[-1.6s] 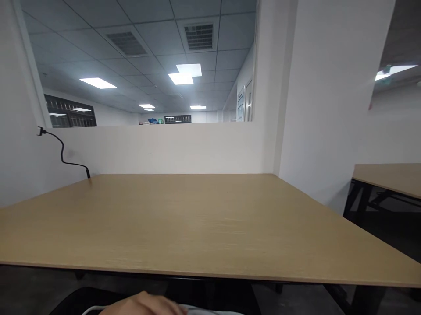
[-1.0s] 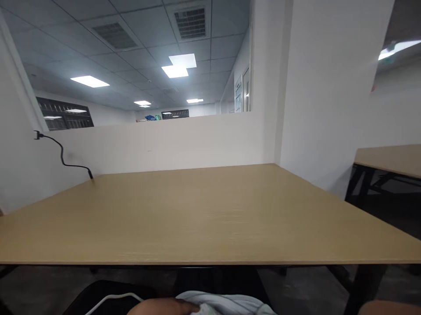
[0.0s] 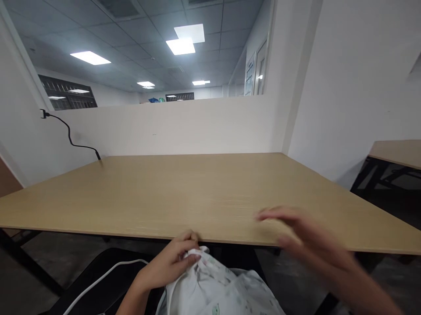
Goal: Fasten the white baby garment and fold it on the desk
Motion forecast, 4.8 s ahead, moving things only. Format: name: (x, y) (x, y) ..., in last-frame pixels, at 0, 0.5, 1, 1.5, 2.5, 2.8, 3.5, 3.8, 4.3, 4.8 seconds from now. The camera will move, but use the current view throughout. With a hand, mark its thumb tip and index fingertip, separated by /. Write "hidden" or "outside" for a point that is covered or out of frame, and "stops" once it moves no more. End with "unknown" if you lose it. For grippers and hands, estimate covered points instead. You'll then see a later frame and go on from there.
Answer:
white patterned baby garment: (210, 290) (191, 252) (192, 242) (187, 244) (186, 237) (174, 223) (211, 226) (216, 225) (214, 221) (208, 218)
left hand: (201, 263)/(200, 268) (189, 193)/(193, 199) (166, 170)/(164, 185) (185, 178)/(185, 184) (179, 167)/(171, 180) (176, 170)/(170, 184) (167, 178)/(171, 182) (179, 197)/(179, 191) (180, 185)/(182, 187) (173, 173)/(173, 180)
right hand: (284, 247)/(266, 226) (215, 259)/(211, 253) unknown

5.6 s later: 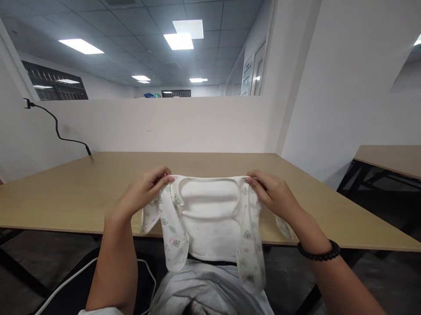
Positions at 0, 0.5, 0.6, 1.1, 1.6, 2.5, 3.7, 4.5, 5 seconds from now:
white patterned baby garment: (212, 220) (220, 223) (217, 220) (205, 218) (205, 220) (208, 212) (205, 210) (206, 212) (205, 214)
left hand: (173, 178)/(168, 183) (176, 207)/(172, 211) (173, 191)/(169, 198) (173, 190)/(169, 184) (164, 182)/(159, 186) (186, 185)/(188, 184) (204, 193)/(201, 193) (202, 198)/(203, 194) (202, 198)/(203, 196)
right hand: (249, 180)/(247, 184) (245, 181)/(247, 181) (244, 191)/(249, 185) (247, 186)/(243, 188) (241, 181)/(242, 174) (234, 188)/(230, 186) (240, 186)/(243, 193) (210, 204)/(213, 204) (209, 202)/(207, 200)

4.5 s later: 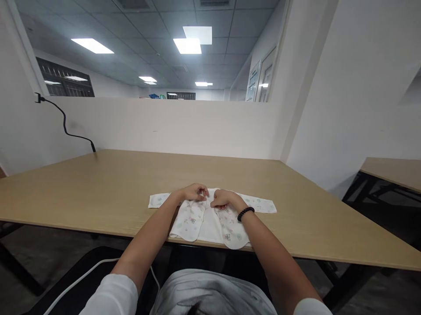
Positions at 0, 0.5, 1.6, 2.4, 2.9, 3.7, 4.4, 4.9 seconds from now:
white patterned baby garment: (210, 217) (210, 219) (211, 216) (210, 215) (211, 215) (210, 215) (211, 207) (211, 206)
right hand: (215, 209)/(218, 209) (214, 207)/(211, 204) (212, 197)/(212, 194) (213, 199)/(211, 200) (213, 197)/(212, 198) (213, 199)/(214, 196) (214, 201)/(216, 201) (215, 199)/(214, 200)

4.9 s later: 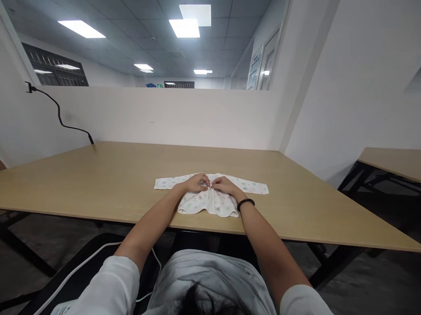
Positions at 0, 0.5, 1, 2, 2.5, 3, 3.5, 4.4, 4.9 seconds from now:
left hand: (208, 190)/(209, 188) (210, 191)/(210, 188) (210, 192)/(208, 191) (205, 196)/(206, 194) (208, 197)/(207, 194) (208, 197)/(205, 193) (209, 197)/(203, 194) (209, 195)/(208, 190) (208, 193)/(207, 191)

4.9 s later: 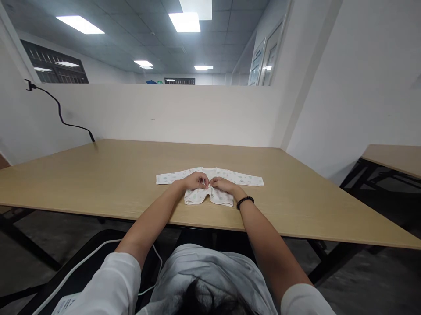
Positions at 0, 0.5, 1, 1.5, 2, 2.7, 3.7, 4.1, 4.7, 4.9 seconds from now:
left hand: (208, 191)/(207, 188) (199, 200)/(207, 180) (203, 187)/(202, 176) unknown
right hand: (210, 187)/(210, 188) (213, 198)/(209, 183) (214, 187)/(214, 176) (202, 203)/(202, 199) (207, 201)/(208, 201) (211, 198)/(218, 196) (216, 187)/(221, 190) (218, 197)/(225, 203) (221, 173)/(219, 176) (220, 183)/(222, 178)

